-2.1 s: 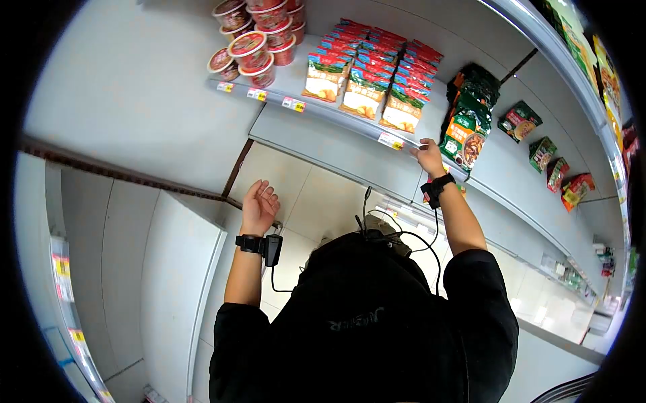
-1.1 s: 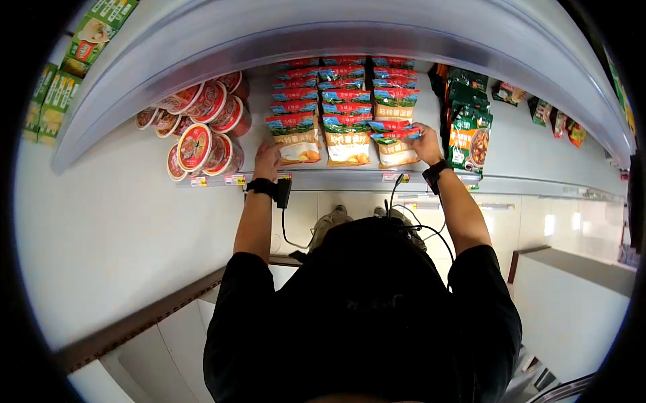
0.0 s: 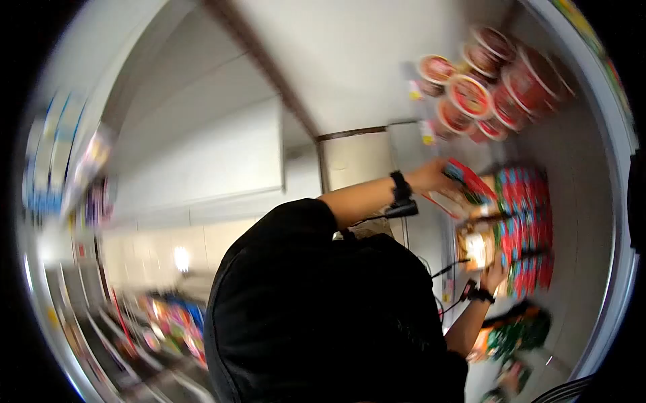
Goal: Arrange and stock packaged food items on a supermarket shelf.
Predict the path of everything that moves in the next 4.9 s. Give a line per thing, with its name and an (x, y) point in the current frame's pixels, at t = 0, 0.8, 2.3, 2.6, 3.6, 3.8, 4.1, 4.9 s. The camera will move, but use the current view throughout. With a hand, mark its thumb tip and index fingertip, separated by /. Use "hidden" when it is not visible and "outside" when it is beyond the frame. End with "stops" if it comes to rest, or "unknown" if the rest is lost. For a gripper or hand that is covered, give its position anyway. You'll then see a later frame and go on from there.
red-topped potato starch bag: (478, 246) (482, 286) (372, 364) (370, 361) (425, 229) (422, 227) (428, 213) (449, 194)
red-topped potato starch bag: (522, 261) (512, 278) (388, 379) (387, 375) (443, 215) (436, 211) (439, 200) (463, 192)
red-topped potato starch bag: (462, 188) (394, 247) (416, 264) (411, 268) (413, 186) (418, 181) (420, 181) (424, 177)
left hand: (459, 186)/(465, 177) (392, 242)/(400, 231) (418, 262)/(424, 258) (414, 266)/(419, 263) (411, 178)/(409, 176) (416, 175)/(412, 172) (417, 175)/(417, 172) (422, 173)/(422, 172)
right hand: (500, 250)/(502, 246) (504, 289)/(505, 288) (376, 375)/(378, 376) (376, 372)/(377, 373) (437, 239)/(438, 239) (433, 233)/(435, 232) (440, 218)/(443, 217) (447, 206)/(456, 200)

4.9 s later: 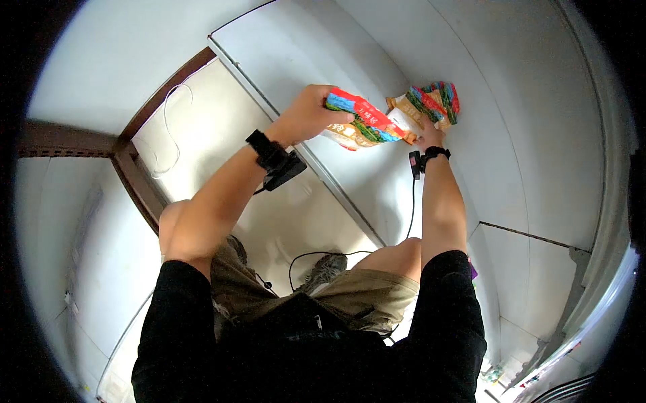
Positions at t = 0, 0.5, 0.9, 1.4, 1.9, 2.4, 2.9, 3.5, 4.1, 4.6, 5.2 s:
red-topped potato starch bag: (412, 114) (411, 113) (433, 141) (461, 129) (465, 125) (465, 125) (456, 127) (459, 140) stops
red-topped potato starch bag: (440, 103) (440, 100) (436, 102) (436, 102) (433, 99) (444, 104) (438, 103) (427, 96) (437, 98) (452, 88) (452, 88)
red-topped potato starch bag: (361, 121) (355, 121) (351, 121) (351, 123) (352, 126) (351, 125) (355, 128) (351, 128) (353, 125) (364, 117) (425, 104)
left hand: (354, 115)/(352, 109) (352, 119)/(351, 111) (352, 119)/(352, 112) (354, 120)/(352, 116) (351, 125)/(350, 117) (350, 124)/(348, 118) (356, 123)/(352, 119) (350, 125)/(347, 120) (352, 122)/(348, 118) (358, 108)/(359, 94) (284, 85)/(284, 75)
right hand: (410, 131)/(421, 115) (411, 112)/(416, 114) (437, 142)/(437, 137) (455, 139)/(457, 140) (426, 108)/(426, 111) (438, 107)/(441, 106) (456, 136)/(468, 152) (410, 99)/(412, 103) (430, 106)/(448, 108) (379, 123)/(380, 109) (454, 115)/(452, 114)

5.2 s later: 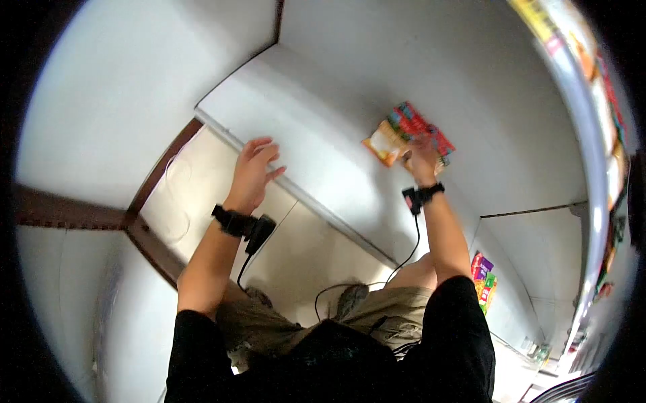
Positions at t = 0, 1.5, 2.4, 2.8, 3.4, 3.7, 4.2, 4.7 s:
left hand: (274, 146)/(271, 138) (334, 156)/(336, 152) (340, 160)/(342, 155) (331, 161)/(336, 155) (330, 165)/(336, 161) (335, 165)/(338, 163) (333, 176)/(337, 174) (346, 183)/(351, 183)
right hand: (416, 139)/(414, 139) (522, 221)/(519, 230) (472, 190)/(461, 202) (418, 263)/(425, 268) (358, 308)/(365, 310) (367, 297)/(370, 300) (390, 291)/(391, 296) (409, 313)/(405, 315)

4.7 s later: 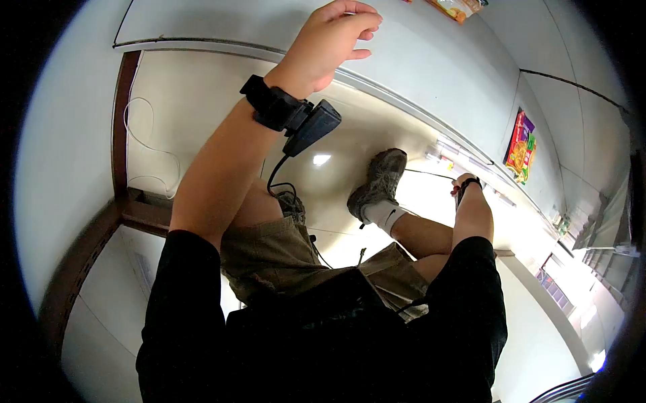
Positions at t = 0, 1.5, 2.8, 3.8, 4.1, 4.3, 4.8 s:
left hand: (371, 16)/(377, 15) (415, 46)/(414, 47) unknown
right hand: (456, 178)/(453, 181) (430, 191)/(436, 198) (602, 224)/(618, 242) unknown

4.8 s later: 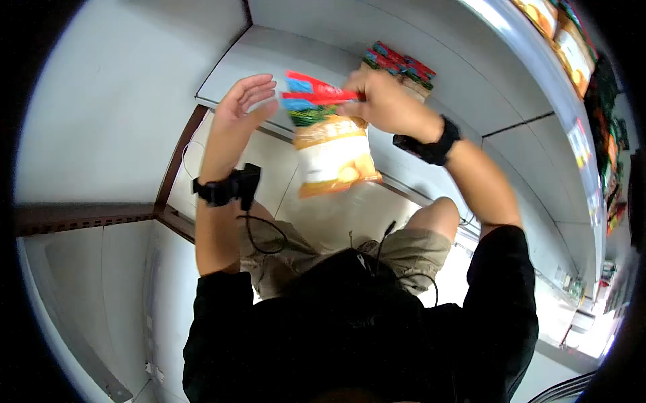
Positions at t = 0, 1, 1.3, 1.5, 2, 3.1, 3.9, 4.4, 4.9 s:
bunch of red-topped potato starch bags: (331, 136) (374, 81) (370, 90) (367, 75) (365, 80) (365, 90) (368, 81) stops
bunch of red-topped potato starch bags: (540, 14) (540, 14) (540, 14) (540, 14) (540, 14) (540, 14) (540, 14) outside outside
left hand: (274, 104)/(269, 75) (267, 114)/(297, 114) (262, 113)/(291, 115) (259, 116)/(287, 117) (254, 118)/(280, 120) (256, 117)/(281, 119) (256, 97)/(275, 98) (271, 92)/(289, 96) (238, 95)/(289, 86)
right hand: (346, 109)/(343, 97) (367, 103)/(379, 84) (367, 100)/(377, 98) (368, 81)/(381, 79) (371, 81)/(375, 80) (348, 109)/(347, 106) (486, 93)/(493, 99) unknown

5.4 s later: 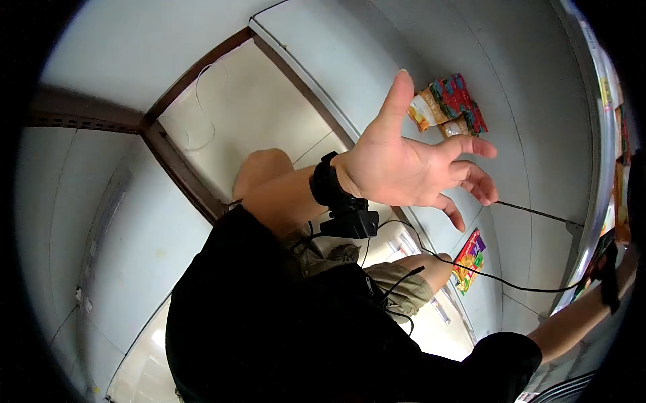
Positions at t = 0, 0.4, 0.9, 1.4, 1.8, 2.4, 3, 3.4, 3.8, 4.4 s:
bunch of red-topped potato starch bags: hidden hidden hidden hidden (619, 270) (441, 148) (418, 123) (437, 136) stops
bunch of red-topped potato starch bags: (611, 224) (611, 224) (611, 224) (611, 224) (611, 224) (611, 224) (611, 224) (611, 224) (604, 210) hidden
left hand: (391, 74)/(497, 154) (401, 83)/(497, 173) (413, 76)/(422, 145) (379, 68)/(438, 164) (395, 63)/(443, 128) (350, 43)/(387, 64) (346, 79)/(384, 99) (370, 70)/(394, 88) (389, 78)/(406, 99) (389, 79)/(405, 99)

